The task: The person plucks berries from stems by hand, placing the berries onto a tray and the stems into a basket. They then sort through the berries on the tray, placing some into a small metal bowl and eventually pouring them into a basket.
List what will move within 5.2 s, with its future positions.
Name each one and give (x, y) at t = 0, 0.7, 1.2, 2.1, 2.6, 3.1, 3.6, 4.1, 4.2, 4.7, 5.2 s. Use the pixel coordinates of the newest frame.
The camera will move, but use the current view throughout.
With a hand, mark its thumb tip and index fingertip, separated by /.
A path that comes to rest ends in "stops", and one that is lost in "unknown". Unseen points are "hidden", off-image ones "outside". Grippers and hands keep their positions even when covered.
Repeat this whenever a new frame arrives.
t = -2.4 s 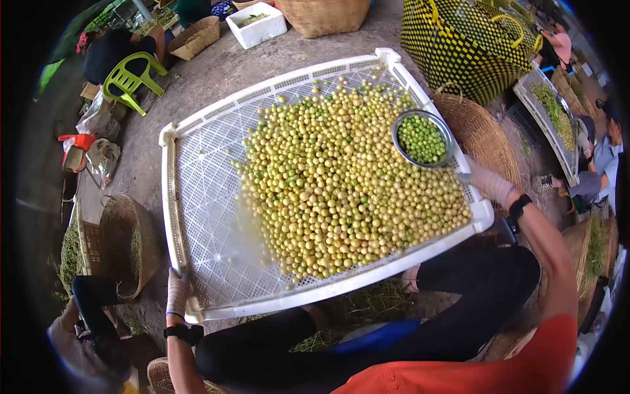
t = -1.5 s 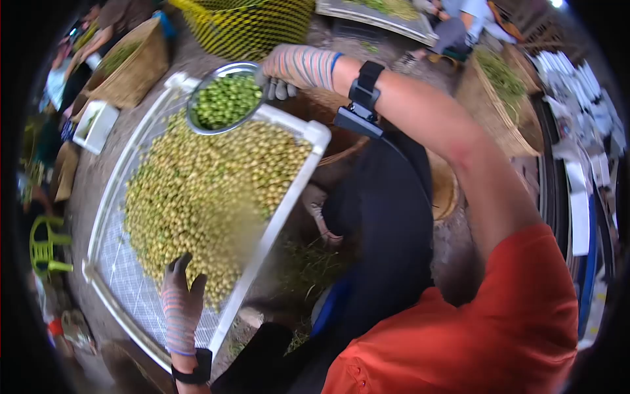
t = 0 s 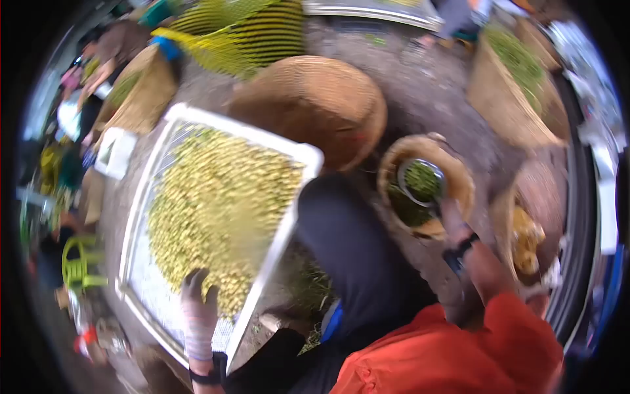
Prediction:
small metal bowl of green berries: (420, 181) (252, 179) (242, 193) stops
left hand: (212, 289)/(206, 273) (243, 270)/(228, 243) (207, 298)/(196, 279) unknown
right hand: (436, 202)/(433, 200) (266, 157)/(275, 160) (141, 147)/(159, 130) unknown

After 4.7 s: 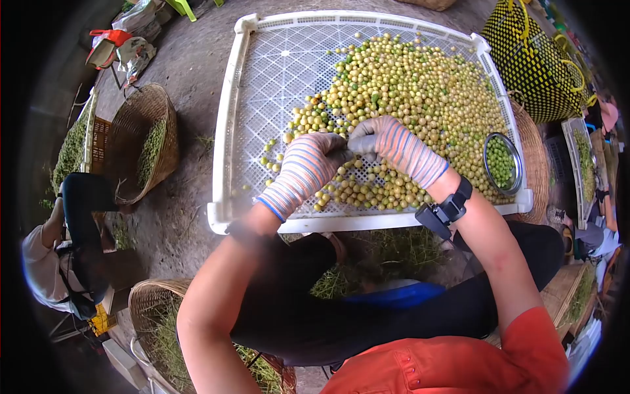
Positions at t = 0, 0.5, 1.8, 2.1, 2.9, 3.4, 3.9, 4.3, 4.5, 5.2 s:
left hand: (345, 156)/(344, 147) (357, 140)/(366, 136) (335, 187)/(346, 148) (302, 202)/(303, 178) (281, 161)/(276, 146) (329, 172)/(327, 145) (306, 166)/(307, 143) (305, 161)/(303, 141) (301, 153)/(299, 135) (319, 135)/(326, 106)
right hand: (350, 147)/(354, 150) (360, 133)/(367, 136) (383, 193)/(386, 195) (356, 134)/(354, 132) (342, 164)/(345, 162) (335, 155)/(334, 158) (343, 144)/(345, 146) (334, 132)/(334, 134) (351, 163)/(354, 162) (397, 94)/(396, 98)

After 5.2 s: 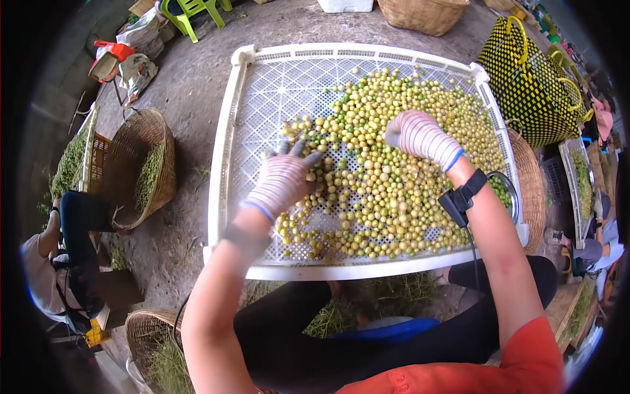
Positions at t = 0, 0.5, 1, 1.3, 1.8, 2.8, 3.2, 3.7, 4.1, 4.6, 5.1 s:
left hand: (314, 184)/(321, 153) (298, 161)/(306, 156) (358, 174)/(353, 169) (347, 178)/(350, 166) (375, 164)/(371, 154) (388, 151)/(372, 127) (400, 166)/(389, 169) (386, 166)/(389, 134) (330, 175)/(331, 139) (348, 174)/(347, 143) (318, 210)/(321, 175)
right hand: (394, 141)/(393, 144) (366, 162)/(357, 158) (346, 161)/(351, 169) (391, 131)/(394, 135) (373, 148)/(377, 156) (391, 126)/(397, 136) (411, 131)/(410, 143) (419, 217)/(413, 208) (417, 172)/(418, 175) (347, 116)/(349, 113) (343, 114)/(344, 117)

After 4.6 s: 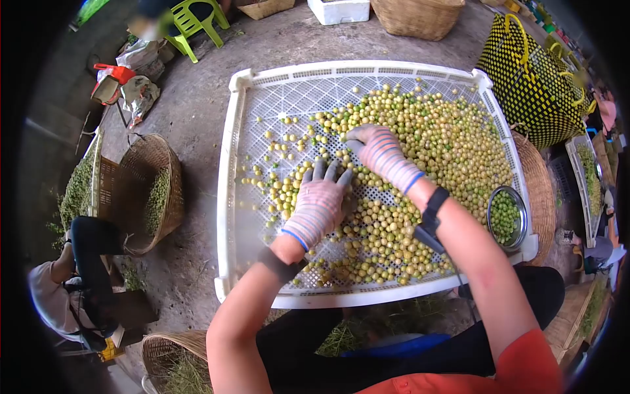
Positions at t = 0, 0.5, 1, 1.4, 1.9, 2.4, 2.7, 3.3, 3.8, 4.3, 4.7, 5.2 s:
left hand: (352, 203)/(350, 171) (323, 241)/(325, 206) (323, 238)/(324, 203) (327, 237)/(329, 199) (336, 217)/(334, 193) (375, 147)/(358, 129) (373, 139)/(372, 131) (409, 265)/(435, 245) (400, 295)/(425, 275) (398, 160)/(401, 127) (334, 186)/(335, 155) (323, 194)/(320, 164)
right hand: (349, 143)/(350, 139) (345, 139)/(346, 142) (351, 107)/(357, 104) (371, 99)/(374, 98) (389, 113)/(394, 114) (377, 119)/(381, 124) (379, 105)/(382, 115) (384, 110)/(388, 107) (393, 127)/(398, 123) (419, 166)/(408, 158) (386, 105)/(381, 98) (408, 111)/(399, 107)

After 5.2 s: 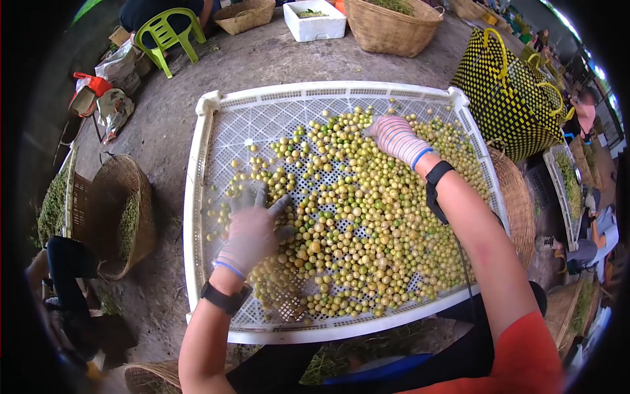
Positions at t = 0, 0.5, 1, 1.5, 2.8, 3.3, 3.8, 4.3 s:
small bunch of green stems: hidden hidden hidden hidden (353, 194) (386, 212) (448, 348) hidden
left hand: (291, 228)/(287, 196) (290, 229)/(287, 196) (290, 227)/(287, 194) (291, 227)/(286, 193) (336, 194)/(342, 195) (376, 224)/(379, 220) (480, 259)/(486, 235) (362, 221)/(371, 192)
right hand: (381, 135)/(371, 131) (374, 119)/(378, 114) (373, 120)/(372, 116) (384, 129)/(385, 130) (357, 203)/(362, 210) (389, 216)/(388, 226) (463, 348)/(452, 342) (403, 150)/(397, 146)

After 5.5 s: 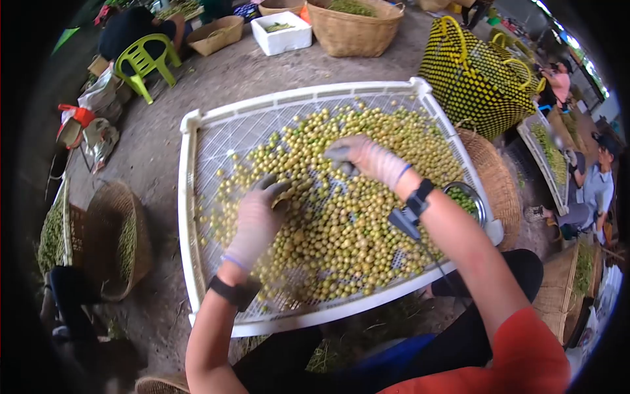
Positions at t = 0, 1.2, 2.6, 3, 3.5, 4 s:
left hand: (284, 203)/(286, 185) (328, 211)/(331, 190) (385, 180)/(381, 151) (321, 201)/(314, 165) (308, 226)/(309, 191) (310, 216)/(312, 187)
right hand: (327, 157)/(329, 162) (378, 160)/(381, 162) (408, 126)/(401, 118) (371, 129)/(372, 128) (336, 135)/(334, 134) (397, 115)/(397, 116)

